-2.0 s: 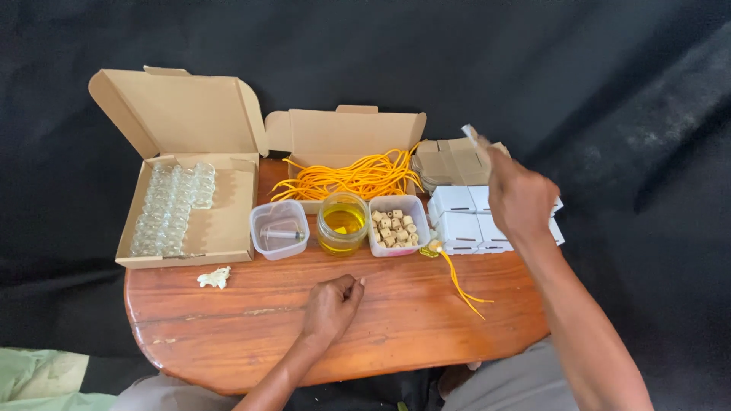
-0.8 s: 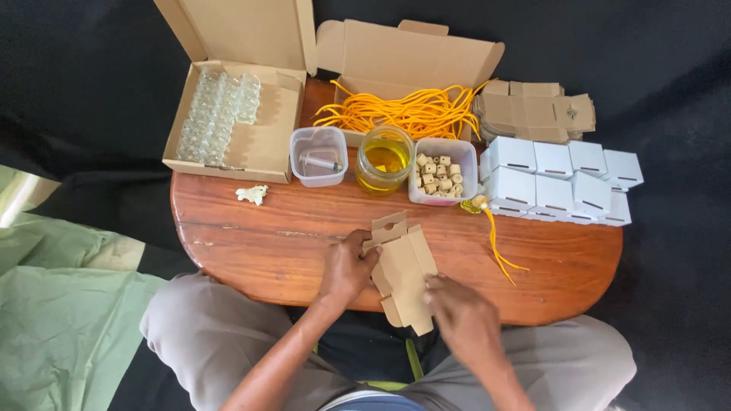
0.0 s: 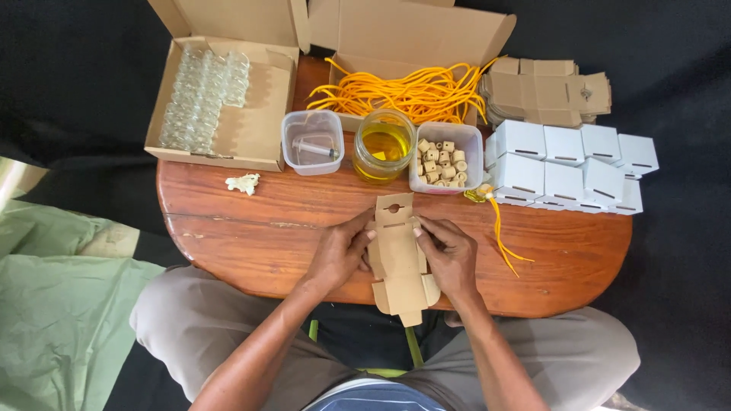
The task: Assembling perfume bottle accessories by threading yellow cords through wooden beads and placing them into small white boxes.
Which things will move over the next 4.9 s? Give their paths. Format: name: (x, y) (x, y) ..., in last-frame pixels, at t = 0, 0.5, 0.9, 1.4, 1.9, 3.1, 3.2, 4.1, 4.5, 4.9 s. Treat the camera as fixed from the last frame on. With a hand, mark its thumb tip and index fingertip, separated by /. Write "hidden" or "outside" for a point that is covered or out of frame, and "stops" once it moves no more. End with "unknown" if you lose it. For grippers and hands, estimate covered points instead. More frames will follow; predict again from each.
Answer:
small white folding cardboard box: (399, 257) (401, 257) (397, 263) (398, 266) (395, 270) (406, 279) stops
left hand: (374, 232)/(379, 212) (382, 233)/(379, 232) (379, 231)/(379, 229) (384, 237)/(385, 221) (387, 239)/(383, 216) (391, 274)/(389, 231) (397, 276)/(393, 233) (402, 272)/(400, 238) (402, 270)/(402, 240) (404, 274)/(401, 235)
right hand: (416, 231)/(416, 214) (419, 229)/(415, 216) (415, 233)/(417, 234) (421, 234)/(422, 220) (417, 238)/(412, 220) (426, 254)/(411, 245) (425, 254)/(409, 247) (442, 252)/(429, 238) (422, 250)/(418, 243) (416, 249)/(418, 226)

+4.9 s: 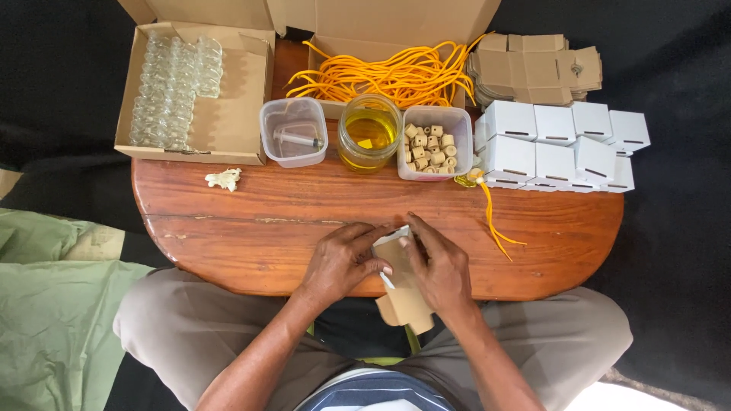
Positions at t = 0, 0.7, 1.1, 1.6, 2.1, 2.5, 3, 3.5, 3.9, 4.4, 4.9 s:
small white folding cardboard box: (399, 267) (398, 258) (406, 254) (403, 253) (406, 256) (419, 256) (418, 254) (401, 255) (399, 254) (413, 247) (419, 240)
perfume bottle with wooden cap and yellow cord: (468, 178) (468, 178) (468, 178) (468, 178) (468, 178) (469, 179) (468, 198) (396, 248) stops
left hand: (395, 265)/(391, 225) (404, 280)/(401, 233) (408, 278)/(396, 223) (403, 276)/(397, 223) (399, 282)/(399, 225) (401, 280)/(402, 221) (401, 277)/(398, 221) (402, 275)/(400, 215) (401, 274)/(395, 217) (407, 272)/(391, 221) (397, 263)/(406, 219)
right hand: (407, 239)/(408, 216) (406, 268)/(401, 213) (411, 271)/(413, 228) (415, 274)/(408, 235) (408, 259)/(403, 228) (473, 197)/(479, 178) (476, 202)/(477, 190) (405, 241)/(398, 228) (404, 250)/(402, 223) (420, 269)/(421, 254) (394, 253)/(399, 268)

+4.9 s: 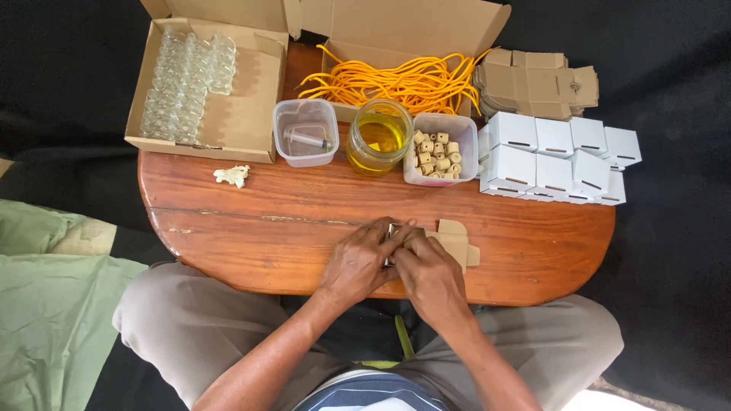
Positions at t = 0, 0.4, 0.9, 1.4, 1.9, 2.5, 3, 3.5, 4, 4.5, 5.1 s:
left hand: (401, 264)/(413, 221) (412, 274)/(407, 225) (413, 274)/(407, 224) (403, 272)/(406, 220) (408, 269)/(406, 216) (406, 272)/(404, 217) (405, 271)/(406, 214) (403, 269)/(403, 217) (408, 267)/(401, 215) (405, 270)/(401, 215) (399, 268)/(405, 211)
right hand: (402, 254)/(406, 269) (420, 274)/(425, 253) (432, 308)/(438, 248) (401, 247)/(402, 255) (433, 248)/(423, 239) (426, 257)/(420, 245) (419, 257)/(412, 253) (407, 258)/(396, 252) (407, 257)/(398, 249) (418, 253)/(423, 230) (405, 268)/(413, 230)

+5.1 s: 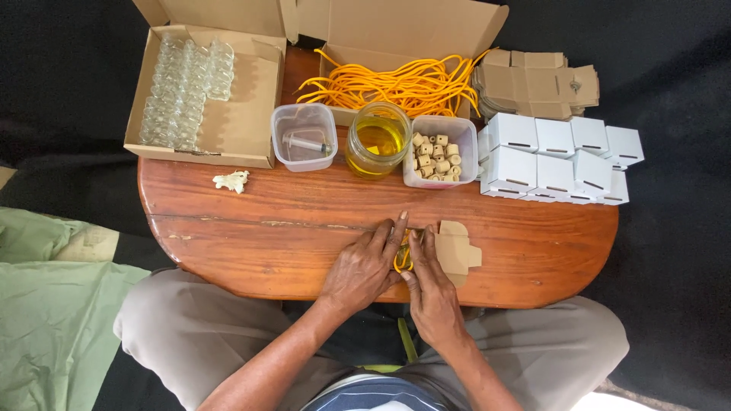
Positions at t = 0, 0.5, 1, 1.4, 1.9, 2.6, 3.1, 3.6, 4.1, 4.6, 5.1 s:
left hand: (400, 272)/(404, 215) (406, 276)/(406, 222) (418, 274)/(407, 222) (389, 270)/(401, 231) (395, 269)/(411, 221) (405, 267)/(415, 219) (413, 270)/(416, 218) (410, 267)/(416, 219) stops
right hand: (405, 272)/(413, 233) (455, 264)/(464, 233) (458, 268)/(484, 234) (399, 277)/(413, 230) (402, 278)/(422, 214) (405, 272)/(433, 211) (412, 263)/(432, 220) (410, 269)/(431, 211) (413, 267)/(428, 214) stops

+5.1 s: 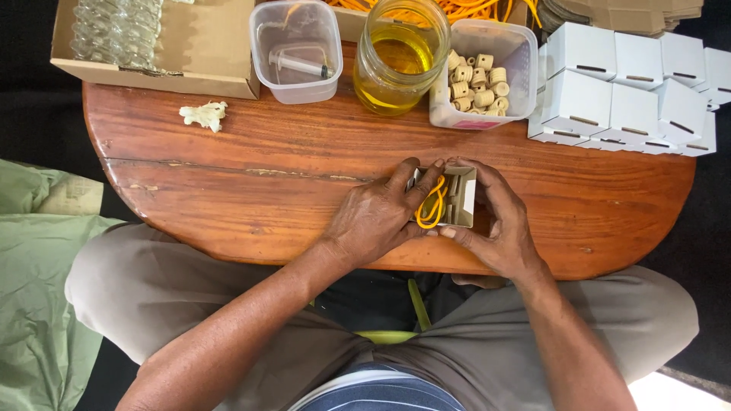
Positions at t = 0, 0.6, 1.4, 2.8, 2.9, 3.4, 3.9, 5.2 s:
left hand: (429, 229)/(441, 164) (427, 231)/(443, 165) (431, 210)/(440, 168) (433, 200)/(439, 167) stops
right hand: (441, 227)/(462, 160) (456, 226)/(475, 155) stops

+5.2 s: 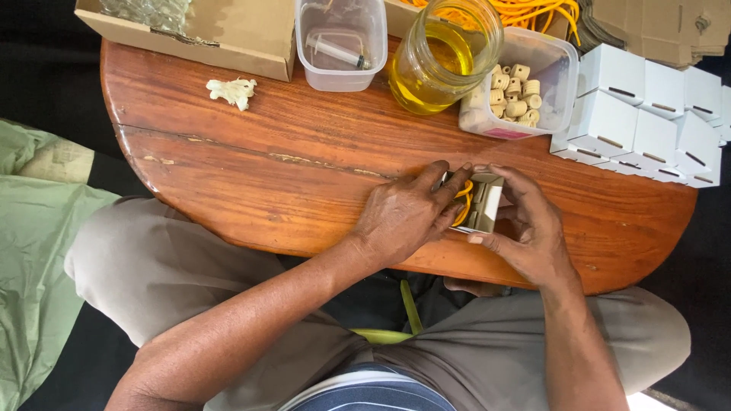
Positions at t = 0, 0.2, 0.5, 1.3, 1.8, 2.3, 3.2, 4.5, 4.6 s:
small white folding cardboard box: (476, 202) (471, 202) (466, 204) (466, 199) (470, 201) (462, 213) (449, 215) (444, 218) (443, 221)
left hand: (457, 206)/(466, 171) (453, 207)/(460, 168) (443, 211)/(462, 149) (442, 219)/(445, 155) (462, 209)/(466, 180) (457, 186)/(464, 182) (441, 184)/(443, 193) (453, 190)/(475, 189) (457, 196)/(477, 194)
right hand: (472, 236)/(497, 169) (464, 232)/(481, 165) (459, 228)/(470, 167) (458, 224)/(469, 185) (462, 217)/(496, 175) (477, 209)/(490, 173) (427, 242)/(467, 199) (433, 239)/(477, 193) (434, 240)/(469, 193)

